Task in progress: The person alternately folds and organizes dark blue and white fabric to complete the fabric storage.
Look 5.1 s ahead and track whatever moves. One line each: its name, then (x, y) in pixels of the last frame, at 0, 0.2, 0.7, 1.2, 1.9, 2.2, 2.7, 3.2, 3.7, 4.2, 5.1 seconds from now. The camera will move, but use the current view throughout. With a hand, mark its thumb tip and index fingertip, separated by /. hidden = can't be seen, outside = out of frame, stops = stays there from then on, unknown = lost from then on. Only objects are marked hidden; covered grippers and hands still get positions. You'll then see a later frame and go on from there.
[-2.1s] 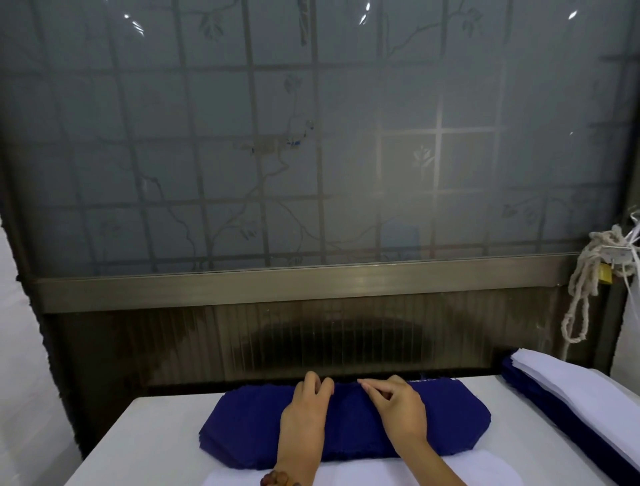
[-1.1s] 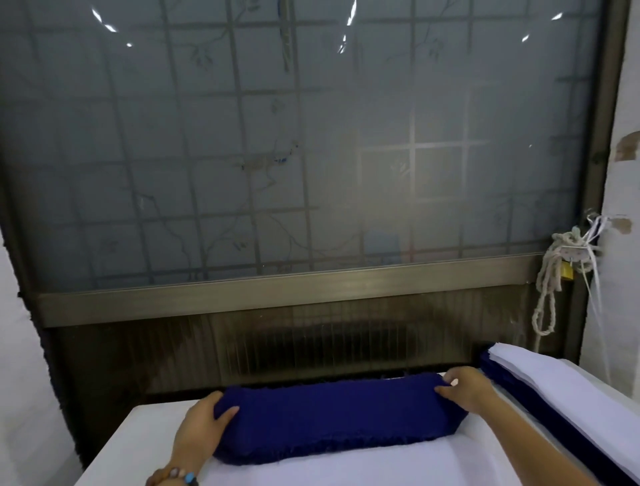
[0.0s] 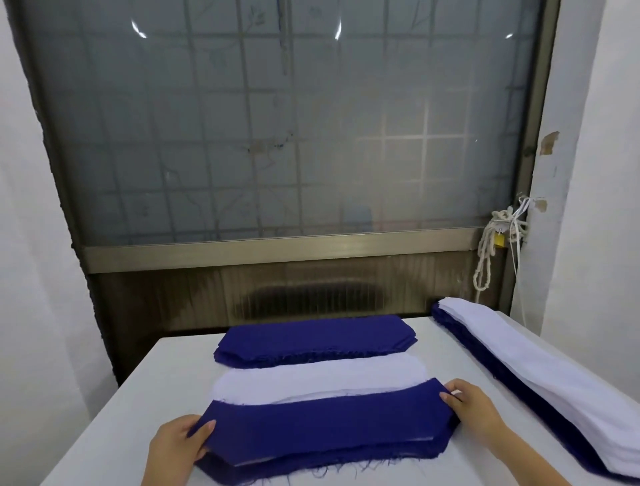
left hand: (212, 419)/(209, 435) (210, 434)/(203, 425) (203, 433)/(197, 421) (200, 434)/(198, 429) (265, 361)/(270, 347) (292, 341)/(300, 329) (306, 323)/(303, 316) (307, 324)/(304, 320) (300, 322)/(304, 319) (301, 327)/(307, 318) (260, 326)/(248, 329)
right hand: (443, 397)/(446, 405) (440, 401)/(447, 409) (442, 404)/(447, 407) (446, 405)/(448, 403) (359, 354)/(350, 349) (332, 336)/(323, 329) (324, 325)/(321, 316) (318, 325)/(315, 317) (318, 323)/(309, 309) (319, 325)/(313, 310) (362, 324)/(364, 323)

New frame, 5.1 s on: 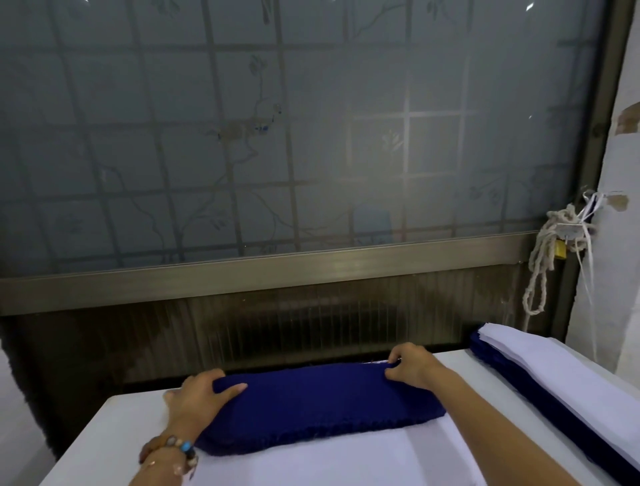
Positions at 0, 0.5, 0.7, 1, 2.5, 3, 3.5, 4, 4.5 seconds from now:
dark blue fabric piece: (318, 401) (326, 394) (326, 394) (330, 422) outside stops
left hand: (244, 379)/(228, 384) (204, 392)/(206, 399) (194, 396)/(194, 399) (166, 439)/(170, 449) outside (311, 456)/(312, 443) (321, 452)/(312, 450) (321, 453)/(314, 444) (316, 449)/(311, 454)
right hand: (385, 371)/(387, 368) (436, 364)/(449, 378) (449, 365)/(458, 376) (477, 383)/(480, 385) outside (356, 453)/(345, 449) (333, 452)/(339, 446) (335, 447)/(333, 422) (336, 451)/(335, 432)

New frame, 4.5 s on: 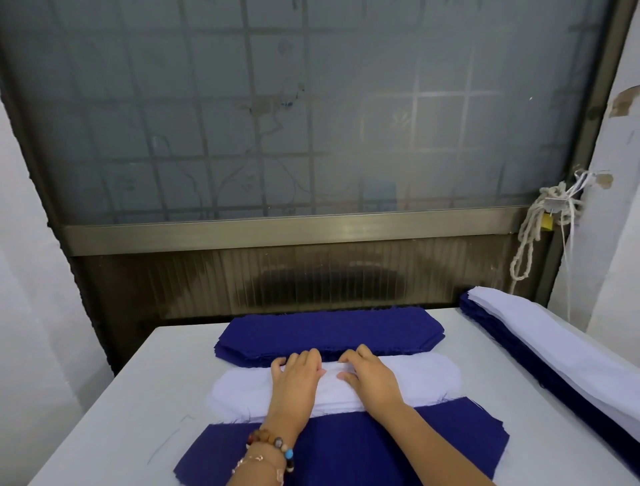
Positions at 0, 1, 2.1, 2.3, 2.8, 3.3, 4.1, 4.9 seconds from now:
white fabric piece: (335, 386) (337, 367) (341, 437) stops
left hand: (323, 365)/(319, 368) (230, 365)/(225, 368) (208, 443)/(204, 429) (209, 439)/(208, 425) (295, 386)/(300, 374) (332, 366)/(330, 356) (333, 368)/(325, 367) (260, 373)/(250, 371)
right hand: (339, 368)/(338, 357) (449, 345)/(454, 347) (478, 418)/(484, 424) (482, 418)/(485, 421) (390, 374)/(378, 364) (334, 373)/(341, 367) (334, 366)/(337, 366) (422, 362)/(421, 352)

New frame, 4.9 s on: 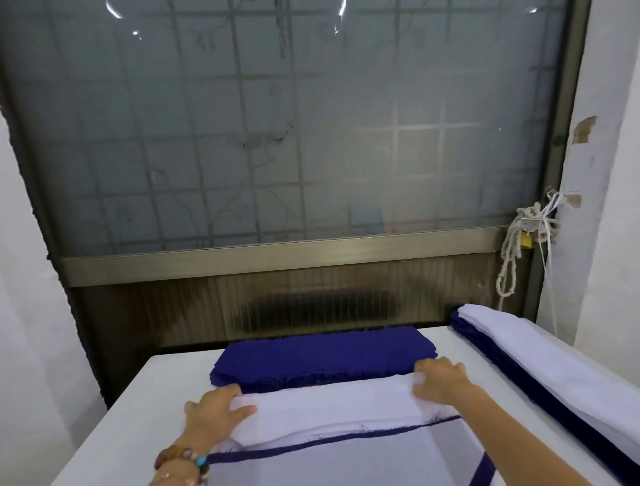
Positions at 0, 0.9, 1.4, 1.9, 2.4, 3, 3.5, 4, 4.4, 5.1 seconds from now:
white fabric piece: (328, 409) (336, 418) (337, 463) (339, 458) (340, 467) stops
dark blue fabric piece: (323, 356) (323, 356) (323, 356) (323, 356) (323, 356) (323, 356) (323, 358) (324, 361) (328, 361) (320, 377)
left hand: (256, 399)/(245, 397) (216, 431)/(200, 422) (210, 476)/(200, 471) (191, 472)/(188, 458) (262, 392)/(265, 372) (301, 345)/(298, 338) (313, 338)/(313, 331) (297, 340)/(293, 333) (242, 349)/(237, 341) (210, 371)/(209, 379)
right hand: (415, 381)/(414, 371) (460, 397)/(467, 390) (470, 434)/(478, 441) (474, 430)/(480, 425) (394, 378)/(384, 366) (337, 344)/(336, 340) (329, 339)/(330, 332) (349, 340)/(348, 334) (412, 341)/(417, 340) (451, 359)/(455, 364)

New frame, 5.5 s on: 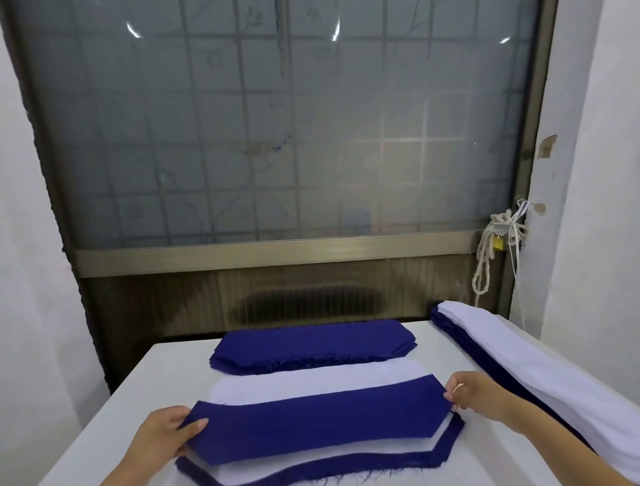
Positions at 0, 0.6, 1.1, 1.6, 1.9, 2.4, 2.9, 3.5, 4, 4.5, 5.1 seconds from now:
dark blue fabric piece: (320, 419) (325, 439) (330, 438) (330, 438) (330, 438) (330, 438) (330, 438) (330, 438) (330, 438) hidden hidden
dark blue fabric piece: (314, 344) (314, 344) (314, 344) (314, 344) (314, 344) (314, 345) (313, 346) (315, 338) (323, 384) (328, 437) (331, 430)
left hand: (205, 415)/(196, 426) (199, 439)/(190, 437) (241, 368)/(243, 359) (291, 335)/(290, 335) (303, 328)/(298, 322) (301, 330)/(306, 322) (258, 331)/(251, 330) (223, 328)/(224, 333) (204, 384)/(205, 394) (207, 430)/(199, 424) (285, 388)/(292, 377)
right hand: (447, 396)/(453, 402) (447, 412)/(454, 413) (383, 358)/(379, 359) (329, 339)/(327, 336) (311, 334)/(313, 324) (312, 333)/(314, 329) (363, 325)/(365, 319) (405, 320)/(410, 324) (435, 363)/(447, 367) (438, 403)/(447, 404) (365, 375)/(360, 367)

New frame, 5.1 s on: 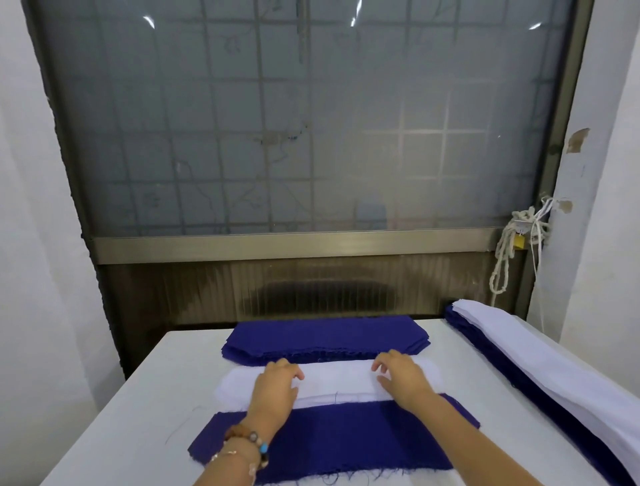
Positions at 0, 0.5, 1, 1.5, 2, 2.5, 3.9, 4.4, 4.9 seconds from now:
white fabric piece: (331, 383) (331, 383) (331, 383) (328, 381) (328, 383) (330, 383) (339, 425) stops
left hand: (296, 380)/(304, 370) (325, 371)/(324, 360) (326, 367)/(329, 358) (330, 376)/(331, 367) (324, 366)/(320, 362) (280, 369)/(269, 369) (239, 421)/(231, 414) (262, 381)/(262, 373) (328, 372)/(325, 364)
right hand: (377, 371)/(372, 363) (337, 364)/(331, 356) (340, 363)/(333, 356) (326, 372)/(327, 361) (329, 368)/(333, 361) (387, 363)/(388, 359) (448, 414)/(459, 410) (405, 378)/(402, 373) (334, 376)/(336, 363)

